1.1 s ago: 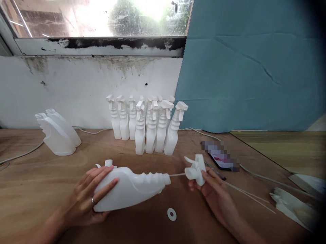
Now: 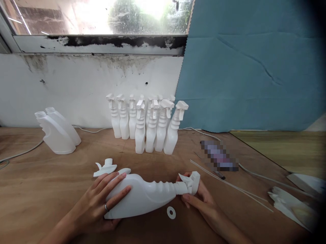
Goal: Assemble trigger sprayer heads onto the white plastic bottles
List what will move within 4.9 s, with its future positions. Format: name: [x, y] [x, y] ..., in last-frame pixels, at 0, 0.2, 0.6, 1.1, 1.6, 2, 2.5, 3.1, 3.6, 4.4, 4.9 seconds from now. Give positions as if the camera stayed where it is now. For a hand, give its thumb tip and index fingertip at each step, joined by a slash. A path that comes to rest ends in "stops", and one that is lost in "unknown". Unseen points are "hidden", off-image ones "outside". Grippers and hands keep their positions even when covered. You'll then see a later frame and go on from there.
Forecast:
white trigger sprayer head with tube: [190, 184] [189, 186] [189, 187] [192, 188] [191, 187] [189, 188] [189, 188] [190, 189] [190, 189] [183, 178] [188, 178]
left hand: [117, 206]/[130, 189] [117, 207]/[131, 190] [118, 211]/[131, 191] [119, 208]/[131, 189] [118, 211]/[131, 191] [118, 209]/[131, 189] [119, 212]/[132, 190] [120, 214]/[132, 190] [119, 215]/[133, 191] [121, 209]/[134, 184] [119, 216]/[130, 181]
right hand: [184, 192]/[182, 177] [181, 193]/[181, 179] [182, 193]/[181, 180] [187, 193]/[190, 184] [182, 188]/[184, 183] [183, 189]/[182, 180] [182, 189]/[181, 181] [183, 188]/[181, 180] [182, 192]/[183, 179] [176, 175]/[175, 169] [179, 188]/[172, 166]

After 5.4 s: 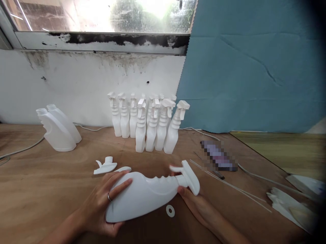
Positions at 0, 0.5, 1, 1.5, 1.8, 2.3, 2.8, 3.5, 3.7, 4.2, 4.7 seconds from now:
white plastic bottle: [141, 195] [92, 151] [110, 129] [119, 129] [127, 133] [129, 135] stops
white trigger sprayer head with tube: [188, 178] [70, 99] [86, 99] [105, 99] [126, 106] stops
white trigger sprayer head: [125, 169] [125, 169] [125, 169] [125, 169] [125, 169] [125, 169] [125, 169] [143, 181] [150, 188] [149, 192] [151, 195]
white ring washer: [170, 211] [170, 211] [170, 211] [170, 211] [170, 211] [170, 211] [170, 211] [166, 200] [164, 187] [151, 190] [151, 189]
left hand: [120, 213]/[130, 180] [100, 175]/[97, 150] [124, 142]/[107, 127] [120, 139]/[115, 130] [124, 144]/[120, 133] [131, 147]/[124, 137] [126, 148]/[124, 140] [140, 188]/[147, 178] [146, 193]/[153, 180] [146, 198]/[150, 183] [149, 207]/[154, 194]
right hand: [179, 185]/[172, 172] [178, 175]/[168, 165] [178, 177]/[169, 171] [175, 179]/[169, 173] [174, 180]/[168, 175] [173, 183]/[167, 176] [171, 201]/[167, 197] [165, 201]/[164, 202] [165, 189]/[160, 189] [156, 200]/[149, 188] [157, 199]/[150, 192]

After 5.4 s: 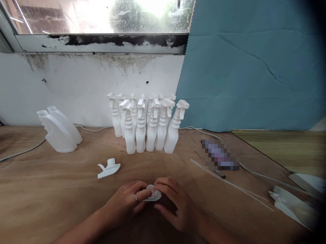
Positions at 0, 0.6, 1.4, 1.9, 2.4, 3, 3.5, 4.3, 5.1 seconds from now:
white trigger sprayer head: [152, 195] [152, 195] [151, 194] [150, 194] [151, 194] [153, 192] [151, 193] [147, 209] [186, 168]
thin translucent dip tube: [233, 185] [219, 179] [192, 173] [185, 165] [182, 160] [181, 166] [171, 186] [139, 165] [148, 173]
left hand: [144, 200]/[153, 195] [142, 199]/[151, 195] [144, 198]/[149, 194] [143, 200]/[151, 186] [144, 199]/[152, 183] [146, 196]/[155, 183] [146, 197]/[155, 185] [146, 217]/[148, 190] [75, 145]/[44, 138]
right hand: [158, 203]/[153, 189] [179, 171]/[174, 161] [183, 170]/[181, 175] [189, 171]/[183, 167] [171, 176]/[168, 178] [156, 180]/[158, 188] [152, 184]/[159, 193] [155, 204]/[142, 202] [186, 168]/[178, 165]

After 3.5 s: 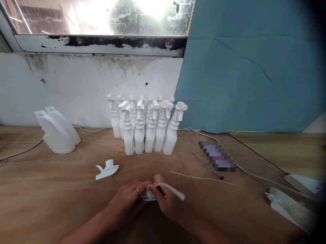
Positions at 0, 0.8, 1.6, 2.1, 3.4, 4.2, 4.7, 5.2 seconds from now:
white plastic bottle: [56, 136] [56, 136] [55, 134] [124, 177] [134, 190] [136, 192] [136, 194] [137, 196]
white trigger sprayer head: [150, 195] [145, 211] [185, 169] hidden [182, 182] [183, 183] [184, 184] [185, 186]
thin translucent dip tube: [169, 188] [138, 166] [146, 174] hidden hidden hidden hidden hidden
left hand: [145, 198]/[153, 186] [144, 219]/[146, 192] [73, 146]/[42, 138] [105, 186]/[110, 175] [109, 198]/[124, 181] [109, 204]/[127, 181] [110, 206]/[127, 182] [110, 207]/[127, 183]
right hand: [151, 185]/[157, 194] [154, 206]/[140, 203] [184, 169]/[177, 166] unknown

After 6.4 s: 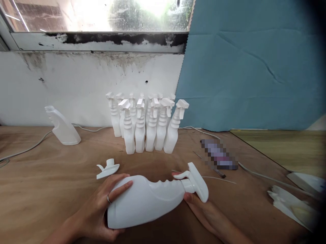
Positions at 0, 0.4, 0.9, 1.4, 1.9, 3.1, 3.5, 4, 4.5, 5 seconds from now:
white plastic bottle: [145, 201] [150, 220] [98, 138] [116, 137] stops
white trigger sprayer head: [195, 182] [191, 179] [78, 100] [108, 107] [113, 106] stops
white trigger sprayer head: [108, 169] [108, 169] [108, 169] [108, 169] [108, 169] [156, 201] [154, 197] [154, 201] [153, 199] [150, 195]
white ring washer: hidden [158, 186] [157, 186] [157, 186] [157, 187] [157, 197] [154, 189] [153, 195] [153, 192] [149, 192]
thin translucent dip tube: [205, 177] [205, 177] [205, 177] [205, 177] [205, 177] [205, 177] [205, 177] [205, 177] [205, 177] [206, 192]
left hand: [121, 226]/[129, 183] [127, 213]/[142, 210] [93, 157]/[88, 150] [116, 148]/[109, 145] [114, 150]/[112, 143] [151, 204]/[151, 200] [147, 203]/[154, 193] [148, 203]/[154, 198] [148, 204]/[153, 194] [143, 198]/[150, 191]
right hand: [186, 191]/[174, 175] [190, 196]/[176, 174] [163, 204]/[153, 185] [161, 207]/[150, 189] [161, 208]/[151, 188] [165, 209]/[156, 203] [162, 207]/[156, 194] [159, 204]/[152, 195] [162, 207]/[152, 196] [178, 184]/[171, 183]

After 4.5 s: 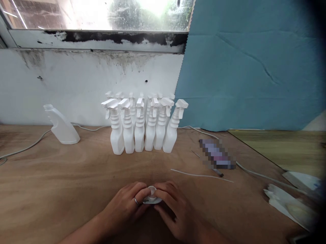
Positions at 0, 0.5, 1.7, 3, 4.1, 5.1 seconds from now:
white plastic bottle: [63, 128] [63, 128] [63, 128] [63, 128] [63, 128] [125, 169]
white trigger sprayer head: [152, 197] [149, 194] [149, 192] [147, 194] [148, 213] [265, 162]
thin translucent dip tube: [202, 176] [204, 191] [187, 159] [158, 168] [161, 171] [195, 165]
left hand: [147, 202]/[152, 193] [142, 197]/[150, 190] [142, 198]/[152, 184] [142, 197]/[154, 184] [70, 136]/[48, 136] [106, 176]/[112, 163]
right hand: [161, 205]/[151, 194] [177, 183]/[170, 182] [167, 175]/[164, 179] [151, 186]/[153, 195] [156, 213]/[156, 200] [278, 162]/[249, 156]

